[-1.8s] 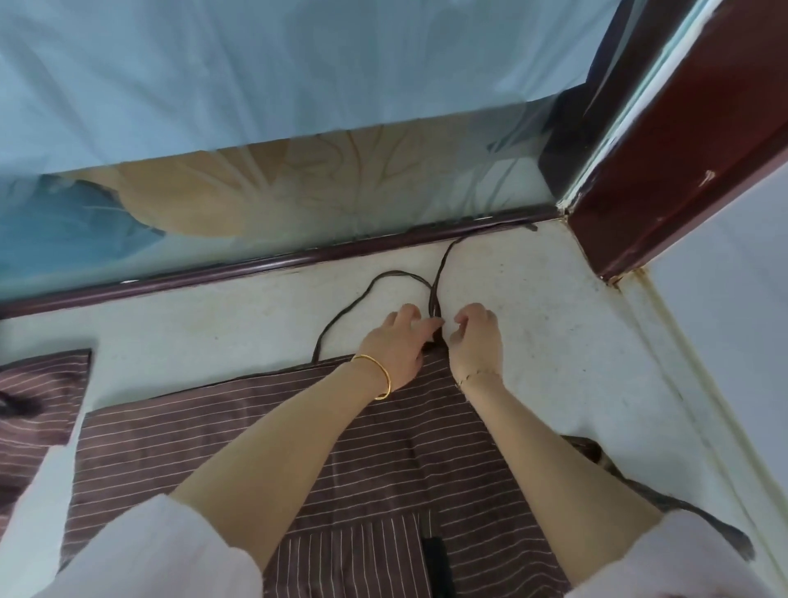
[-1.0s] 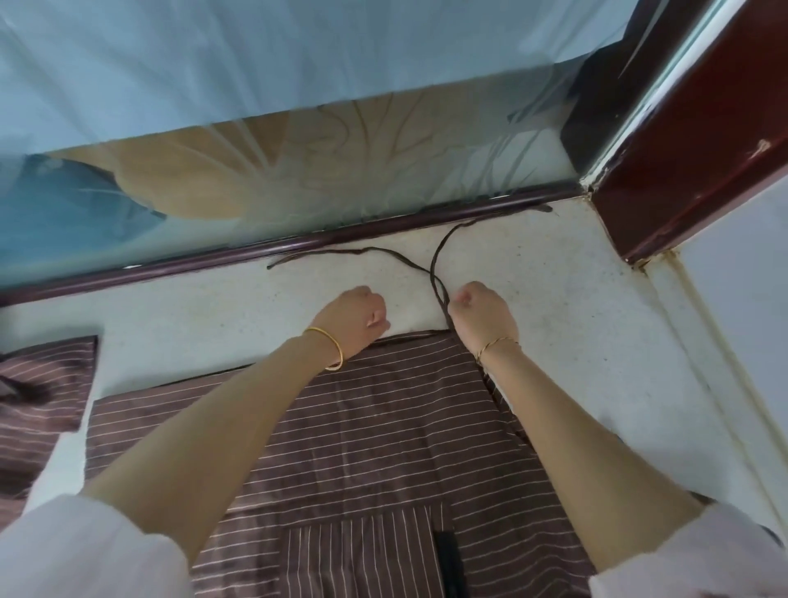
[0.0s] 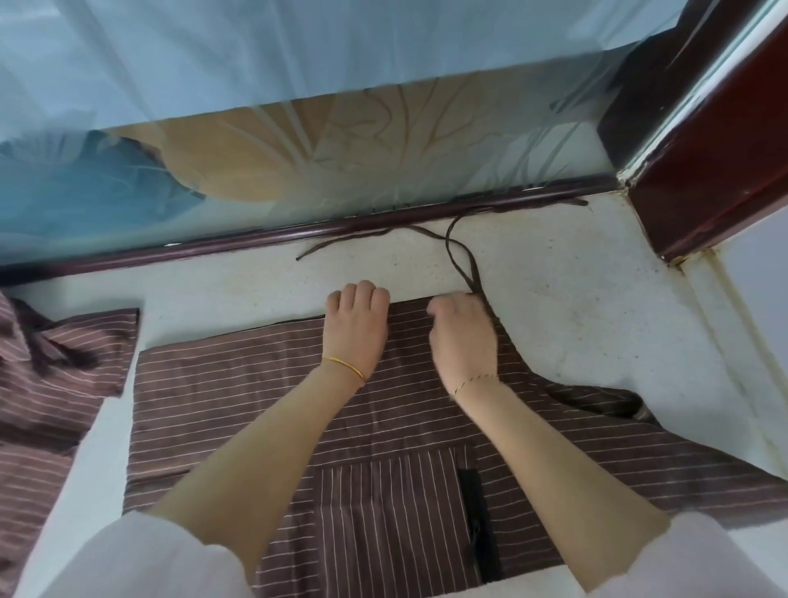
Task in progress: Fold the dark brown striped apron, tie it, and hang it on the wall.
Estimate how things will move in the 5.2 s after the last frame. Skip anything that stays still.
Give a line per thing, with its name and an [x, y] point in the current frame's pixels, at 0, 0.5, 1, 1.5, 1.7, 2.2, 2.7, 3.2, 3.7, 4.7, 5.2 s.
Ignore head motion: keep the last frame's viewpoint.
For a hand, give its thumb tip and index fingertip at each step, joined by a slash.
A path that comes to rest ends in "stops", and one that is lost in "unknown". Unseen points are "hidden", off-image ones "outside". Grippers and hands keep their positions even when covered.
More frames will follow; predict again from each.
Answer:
dark brown striped apron: [394, 438] [349, 441] [391, 450] [398, 448] [410, 448] [424, 431] [440, 429] [475, 443] [482, 461] [505, 468] [496, 446]
left hand: [370, 315]/[374, 310] [279, 359]/[275, 329] [385, 367]/[375, 330] [474, 395]/[470, 353] [533, 399]/[538, 370] [568, 426]/[562, 386] [569, 427]/[564, 384] [638, 465]/[649, 455] [618, 534]/[604, 499] [677, 465]/[696, 458] [647, 426]/[645, 417]
right hand: [441, 324]/[439, 312] [387, 360]/[396, 329] [457, 402]/[448, 374] [567, 445]/[568, 415] [664, 431]/[641, 394] [625, 400]/[639, 422] [750, 410]/[752, 419] [772, 429]/[744, 425] [729, 459]/[685, 413] [765, 466]/[752, 463] [752, 482]/[742, 449]

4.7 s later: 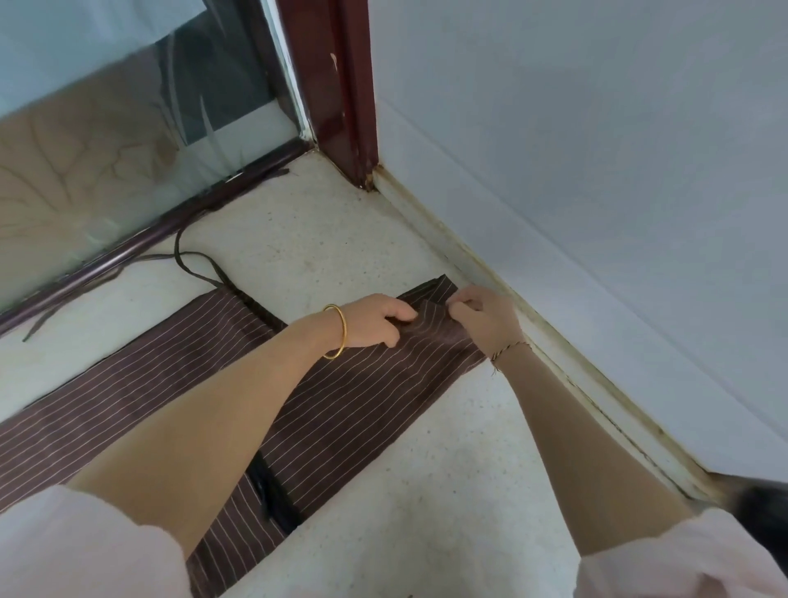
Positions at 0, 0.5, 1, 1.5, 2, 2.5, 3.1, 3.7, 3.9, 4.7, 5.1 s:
dark brown striped apron: [265, 419] [261, 406] [263, 416] [243, 420] [212, 415] [210, 419] [199, 428] [185, 430] [193, 425] [191, 434] [191, 441]
left hand: [398, 339]/[420, 325] [389, 321]/[392, 316] [356, 334]/[366, 338] [314, 344]/[298, 345] [315, 330]/[295, 316] [307, 350]/[294, 333] [275, 340]/[278, 327] [255, 333]/[249, 305] [235, 333]/[223, 304] [258, 435]/[247, 397] [130, 441]/[117, 409]
right hand: [451, 305]/[444, 307] [450, 321]/[434, 302] [447, 295]/[441, 290] [456, 301]/[456, 290] [445, 292]/[453, 273] [394, 357]/[403, 324] [314, 367]/[310, 333] [273, 385]/[272, 358] [302, 369]/[305, 333] [279, 429]/[281, 385] [268, 437]/[276, 393]

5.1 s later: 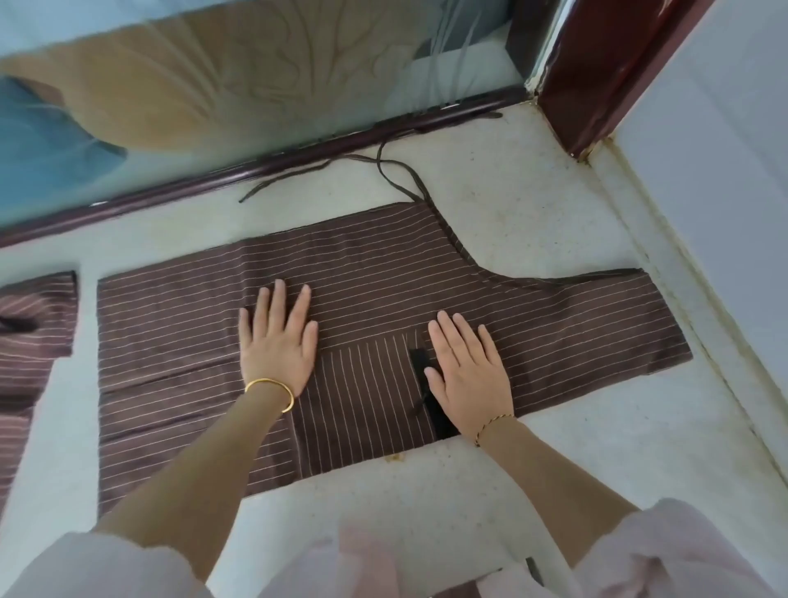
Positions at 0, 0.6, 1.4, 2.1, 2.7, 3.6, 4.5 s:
dark brown striped apron: [357, 339] [345, 338] [330, 302] [376, 345] [372, 342] [346, 319] [414, 360]
left hand: [311, 319]/[300, 287] [256, 248]/[253, 217] [202, 245]/[207, 224] [173, 430]/[189, 397] [227, 391]/[231, 329] [435, 309]/[426, 254] [389, 343]/[396, 301]
right hand: [428, 363]/[437, 326] [388, 245]/[370, 198] [405, 192]/[391, 179] [431, 371]/[418, 351] [431, 361]/[421, 348] [554, 441]/[548, 441] [466, 317]/[463, 275]

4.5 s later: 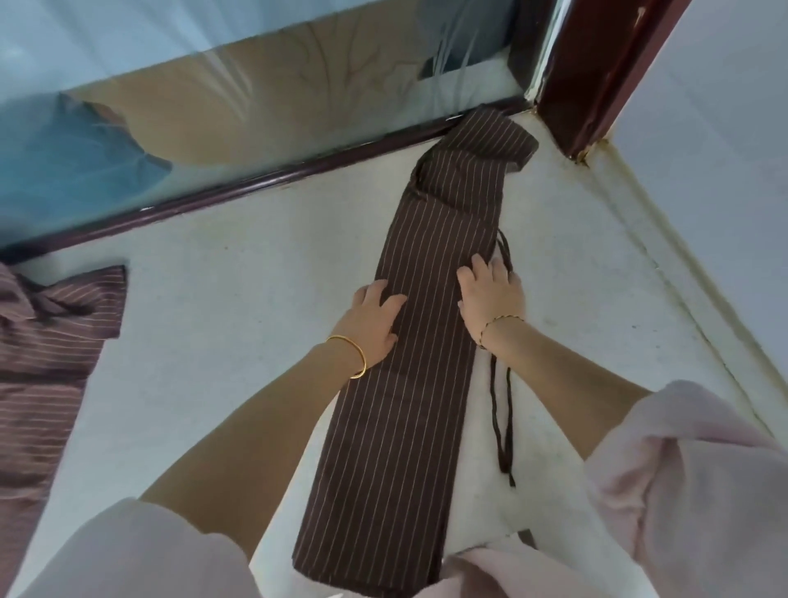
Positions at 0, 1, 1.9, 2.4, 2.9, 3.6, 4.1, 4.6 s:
dark brown striped apron: [419, 345] [405, 379] [411, 435] [458, 304] [455, 341] [454, 332] [451, 333] [443, 323]
left hand: [394, 328]/[401, 290] [356, 582]/[382, 532] [420, 419]/[434, 407] [489, 192]/[502, 147] [453, 285]/[447, 233] [441, 216]/[429, 216] [443, 206]/[434, 190] [468, 243]/[471, 209]
right hand: [467, 306]/[464, 267] [446, 483]/[424, 439] [490, 396]/[466, 398] [515, 246]/[509, 249] [492, 267]/[493, 273] [488, 232]/[498, 246] [489, 228]/[498, 234] [446, 320]/[455, 293]

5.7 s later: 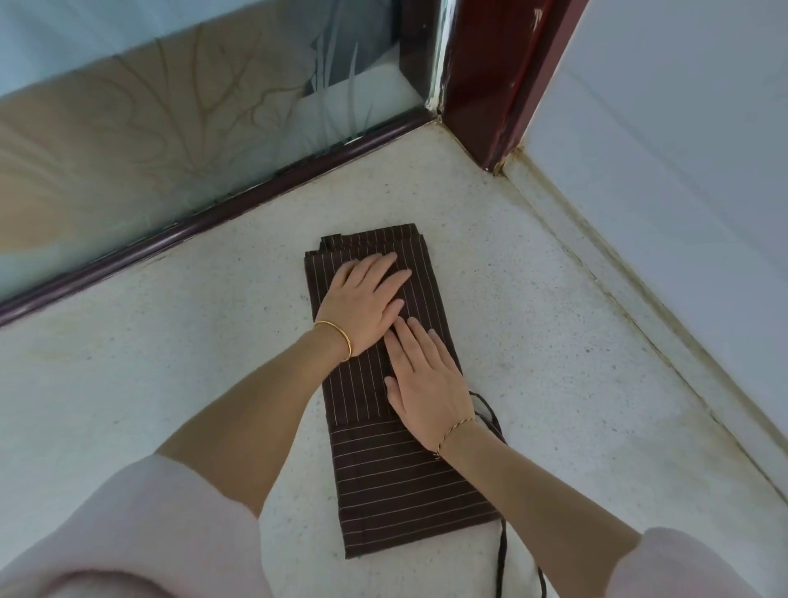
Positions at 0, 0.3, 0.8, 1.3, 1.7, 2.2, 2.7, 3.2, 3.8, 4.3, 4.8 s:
dark brown striped apron: [388, 395] [386, 392] [394, 388] [393, 382] [393, 432] [393, 390] [397, 395] [396, 397] [395, 401] [393, 396] [402, 251]
left hand: [396, 299]/[399, 270] [383, 272]/[383, 234] [429, 472]/[416, 454] [401, 513]/[420, 470] [365, 527]/[401, 527] [362, 320]/[358, 321] [391, 340]/[381, 292] [430, 373]/[426, 320] [369, 352]/[378, 304] [368, 355]/[359, 319] [360, 239]/[352, 206]
right hand: [389, 372]/[396, 336] [390, 374]/[394, 336] [469, 353]/[440, 346] [482, 380]/[437, 361] [476, 403]/[452, 408] [483, 405]/[463, 403] [440, 412]/[450, 394] [508, 392]/[508, 397] [415, 334]/[410, 286] [422, 352]/[417, 316] [462, 217]/[453, 201]

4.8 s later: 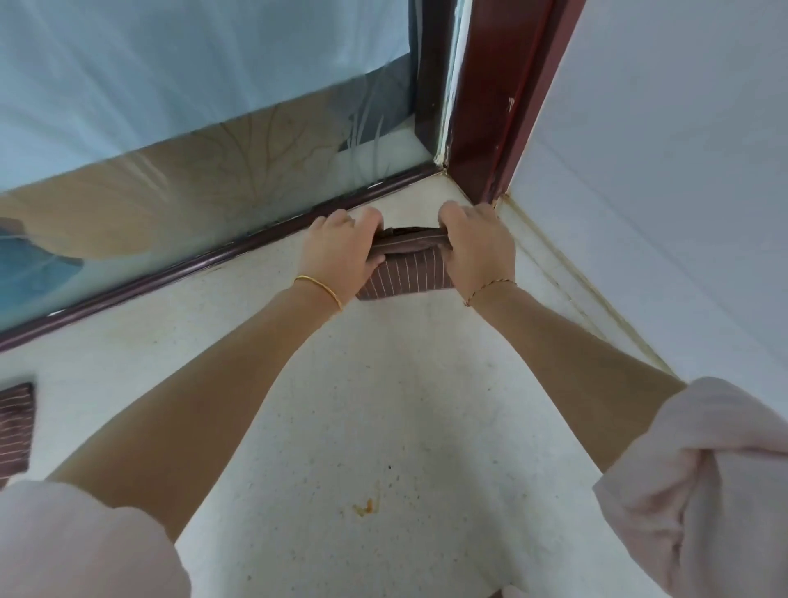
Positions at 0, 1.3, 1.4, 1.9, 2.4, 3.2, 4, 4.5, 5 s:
dark brown striped apron: [408, 260] [406, 386] [405, 386] [406, 401] [410, 415] [400, 383] [406, 387] [420, 416] [402, 413]
left hand: [377, 250]/[372, 225] [366, 387]/[363, 385] [362, 375]/[358, 375] [369, 475]/[384, 409] [353, 473]/[383, 418] [362, 374]/[363, 386] [420, 374]/[408, 345] [419, 380]/[404, 372] [394, 407]/[391, 380]
right hand: [454, 237]/[446, 225] [446, 375]/[453, 373] [446, 367]/[452, 367] [451, 440]/[449, 419] [470, 464]/[442, 401] [446, 360]/[460, 375] [443, 363]/[468, 358] [421, 397]/[429, 394] [439, 387]/[449, 361]

